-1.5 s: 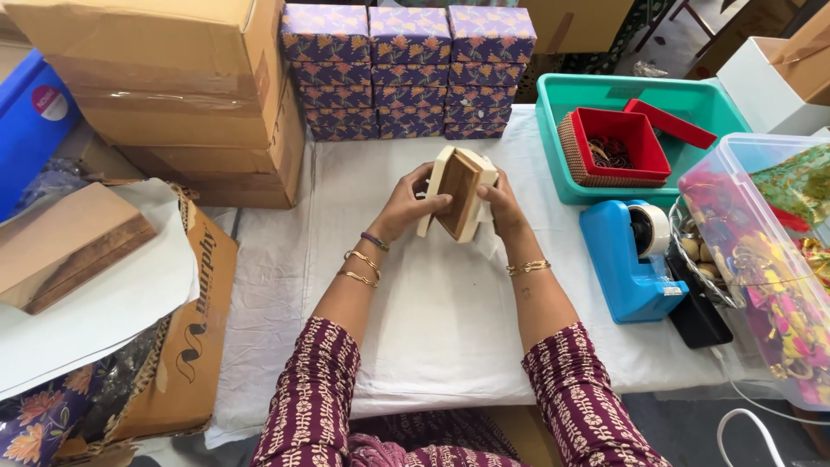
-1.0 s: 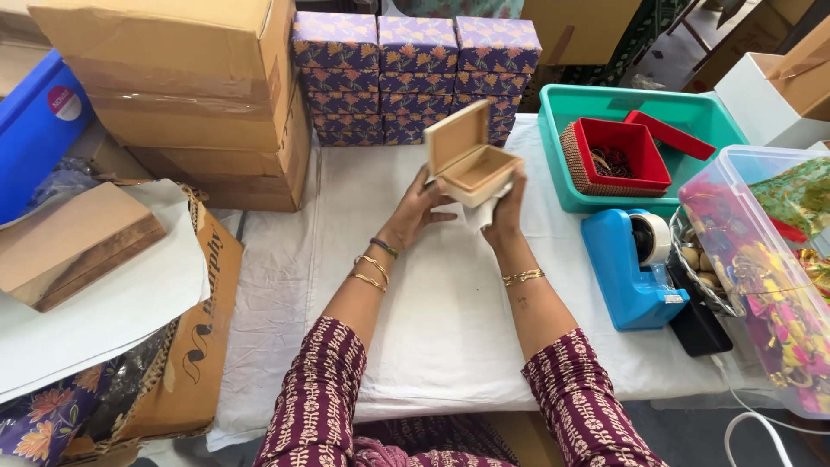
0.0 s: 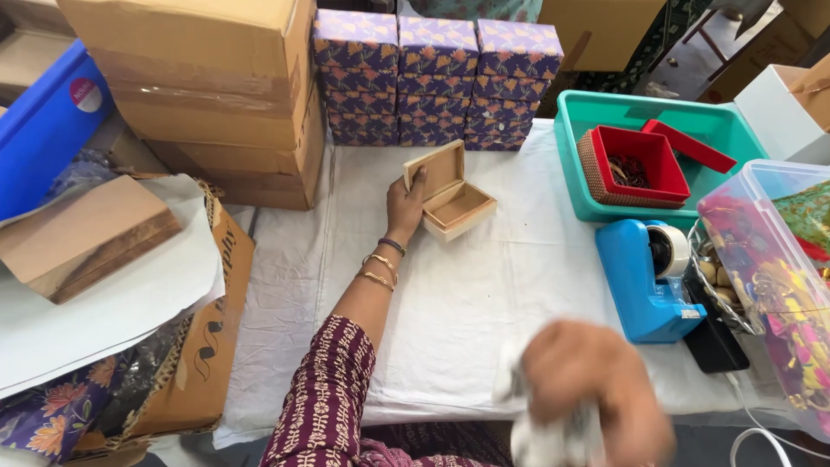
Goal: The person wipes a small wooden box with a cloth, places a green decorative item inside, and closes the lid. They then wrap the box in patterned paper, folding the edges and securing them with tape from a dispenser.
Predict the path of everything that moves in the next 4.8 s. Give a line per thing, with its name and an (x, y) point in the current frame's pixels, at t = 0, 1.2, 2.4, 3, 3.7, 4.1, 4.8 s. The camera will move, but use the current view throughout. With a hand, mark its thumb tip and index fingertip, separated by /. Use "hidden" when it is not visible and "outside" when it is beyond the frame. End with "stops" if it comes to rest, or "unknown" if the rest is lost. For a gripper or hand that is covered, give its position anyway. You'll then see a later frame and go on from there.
small hinged wooden box: (450, 197) (452, 192) (462, 195) (474, 226) (476, 212) (488, 210) (488, 210)
off-white wiping cloth: (545, 415) (447, 199) (451, 213) (417, 209) (292, 280) stops
red mesh pouch: (804, 244) (804, 244) (804, 244) (804, 244) (804, 244) outside outside
left hand: (424, 168)/(426, 178) (428, 168)/(428, 177) (436, 166)/(437, 175) (436, 188)/(446, 184) (451, 180)/(445, 166) (431, 169)/(431, 154) (448, 161)/(427, 135)
right hand: (588, 401)/(557, 388) (454, 216)/(459, 196) (467, 218)/(462, 217) (440, 189)/(433, 179) (482, 203)/(475, 181) (792, 200)/(801, 197) outside

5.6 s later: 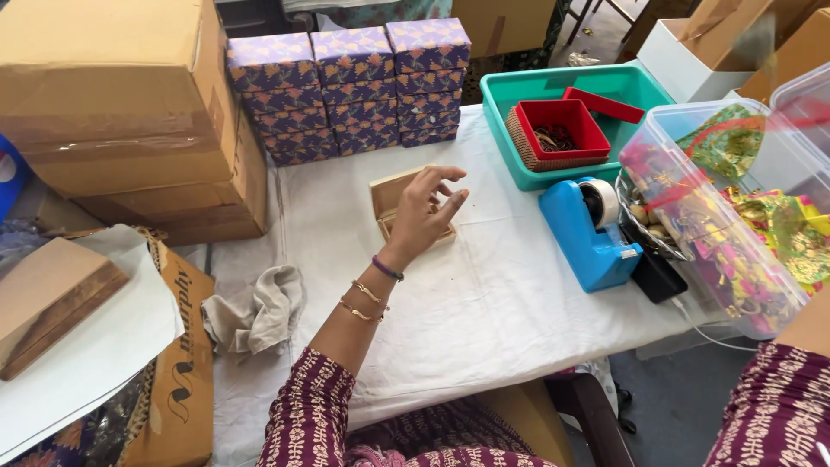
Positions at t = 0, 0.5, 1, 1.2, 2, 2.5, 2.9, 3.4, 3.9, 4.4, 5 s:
red mesh pouch: (746, 145) (750, 225) stops
green and gold pouch: (726, 143) (726, 143) (726, 143) (694, 133) (469, 177) (405, 191) (414, 236) (425, 248) (448, 289) (460, 260) (477, 233)
left hand: (469, 193)/(465, 178) (470, 198)/(465, 178) (464, 188)/(462, 174) (455, 187)/(454, 173) (455, 186)/(441, 147) (424, 169)/(396, 134) (431, 187)/(428, 166) (437, 212)/(419, 212) (451, 227)/(441, 223) (459, 242)/(447, 223) (466, 254)/(455, 236)

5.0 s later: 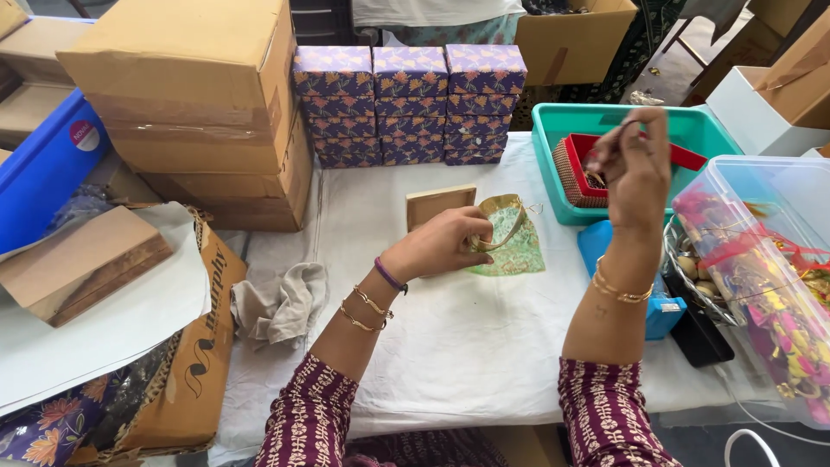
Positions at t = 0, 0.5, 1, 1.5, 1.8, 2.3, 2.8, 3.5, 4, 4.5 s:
green and gold pouch: (506, 239) (492, 257) (500, 250) (463, 228) (471, 212) (475, 205) (469, 219) (466, 229) stops
dark red beaded thread: (607, 156) (545, 159) (498, 217) hidden hidden hidden hidden hidden hidden hidden
left hand: (492, 264)/(483, 245) (486, 277)/(486, 258) (489, 274)/(489, 255) (475, 218)/(478, 201) (466, 213)/(451, 168) (452, 203)/(457, 186) (442, 201)/(448, 205) (456, 217)/(456, 209) (452, 225)/(453, 219) (435, 215)/(442, 215)
right hand: (636, 119)/(630, 126) (604, 147)/(591, 148) (527, 173)/(521, 175) (494, 255)/(476, 207) (491, 208)/(480, 198) (508, 195)/(502, 187) (510, 201)/(503, 205) (492, 219)/(493, 209) (487, 226)/(489, 217) (488, 217)/(487, 218)

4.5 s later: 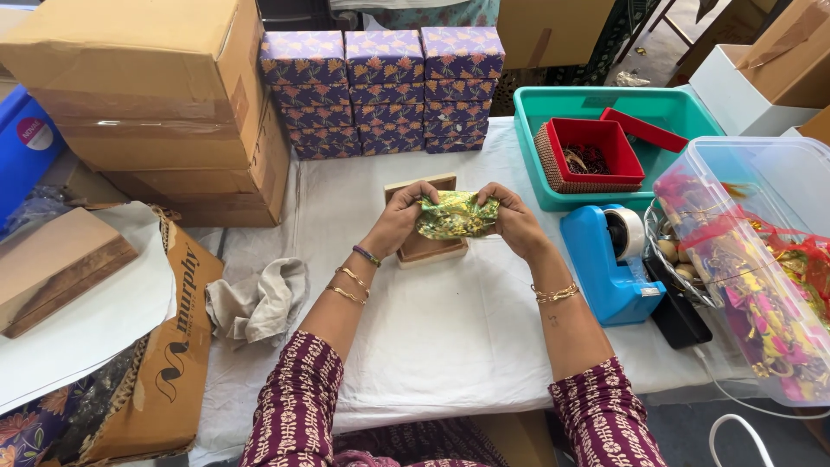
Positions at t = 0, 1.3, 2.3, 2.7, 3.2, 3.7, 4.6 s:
small hinged wooden box: (429, 236) (429, 236) (429, 236) (429, 236) (429, 236) (424, 231) (373, 243)
green and gold pouch: (456, 215) (442, 220) (429, 238) (431, 236) (427, 238) hidden hidden
left hand: (427, 204)/(434, 204) (407, 222)/(412, 216) (408, 242)/(402, 237) (416, 245)/(399, 247) (377, 202)/(369, 179) (418, 234)/(408, 243) (423, 262)/(411, 198)
right hand: (481, 205)/(479, 206) (465, 212)/(463, 210) (445, 231)/(448, 227) (441, 241)/(452, 244) (448, 229)/(458, 217) (459, 206)/(460, 222) (415, 249)/(410, 218)

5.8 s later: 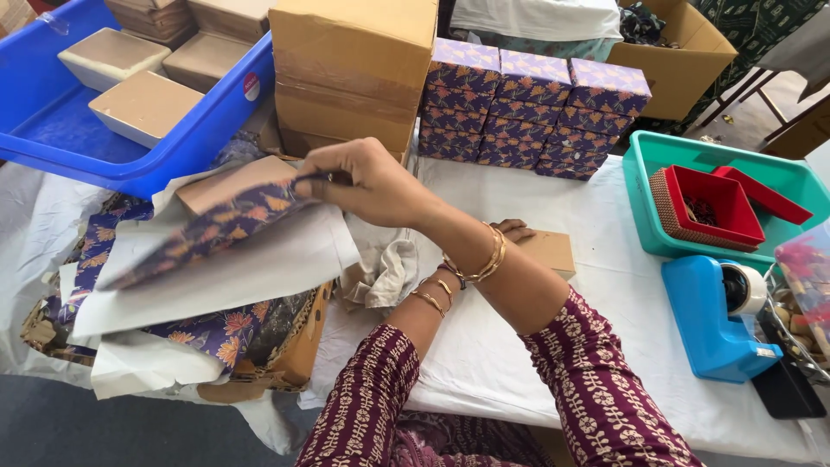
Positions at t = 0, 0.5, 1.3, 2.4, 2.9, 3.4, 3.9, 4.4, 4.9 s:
small hinged wooden box: (545, 254) (549, 254) hidden (530, 270) (626, 252) (527, 249) (546, 255) (537, 260) (533, 264)
purple floral wrapping paper sheet: (214, 233) (188, 215) (381, 124) (493, 204) (502, 220) (522, 258) (529, 258) (530, 255) (526, 267)
left hand: (519, 270)/(534, 230) (521, 271)/(533, 232) (527, 270)/(526, 232) (464, 219)/(445, 180) (467, 231)/(464, 179) (482, 239)/(485, 210) (505, 323)/(523, 292) (509, 278)/(514, 273) (518, 276)/(507, 271)
right hand: (301, 192)/(295, 186) (284, 152)/(282, 141) (492, 47)/(484, 47) (540, 280)/(580, 208) (623, 296)/(655, 214) (533, 278)/(549, 226) (551, 288)/(564, 238) (555, 292)/(553, 246) (550, 298)/(550, 277)

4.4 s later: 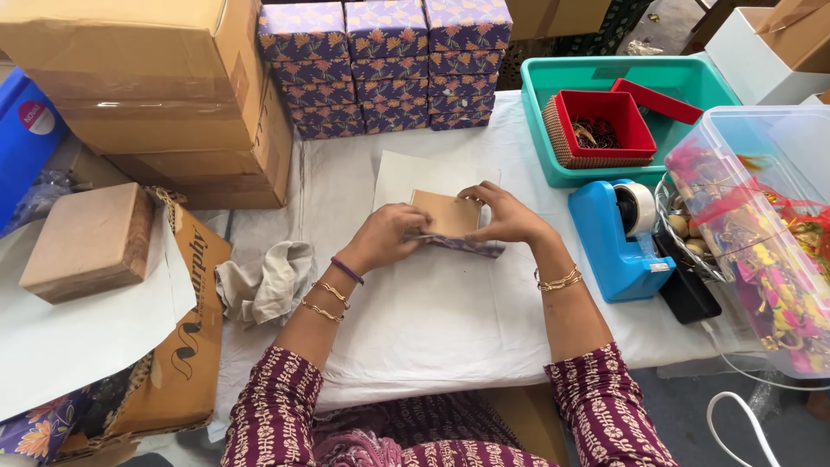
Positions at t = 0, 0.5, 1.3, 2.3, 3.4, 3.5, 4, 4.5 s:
small hinged wooden box: (445, 215) (439, 220) (438, 217) (424, 236) (413, 231) stops
purple floral wrapping paper sheet: (438, 211) (437, 224) (435, 226) (412, 247) (406, 246) (406, 247) (415, 250) (404, 251)
left hand: (419, 241)/(422, 235) (427, 237)/(415, 234) (415, 227)/(395, 226) (409, 223)/(395, 225) (399, 205)/(397, 201) (399, 204)/(396, 202) (416, 259)/(413, 218) (415, 232)/(406, 225)
right hand: (469, 244)/(461, 197) (464, 251)/(461, 230) (465, 265)/(446, 201) (443, 279)/(426, 209) (438, 276)/(417, 227) (435, 273)/(418, 226) (430, 254)/(422, 215) (426, 277)/(416, 216)

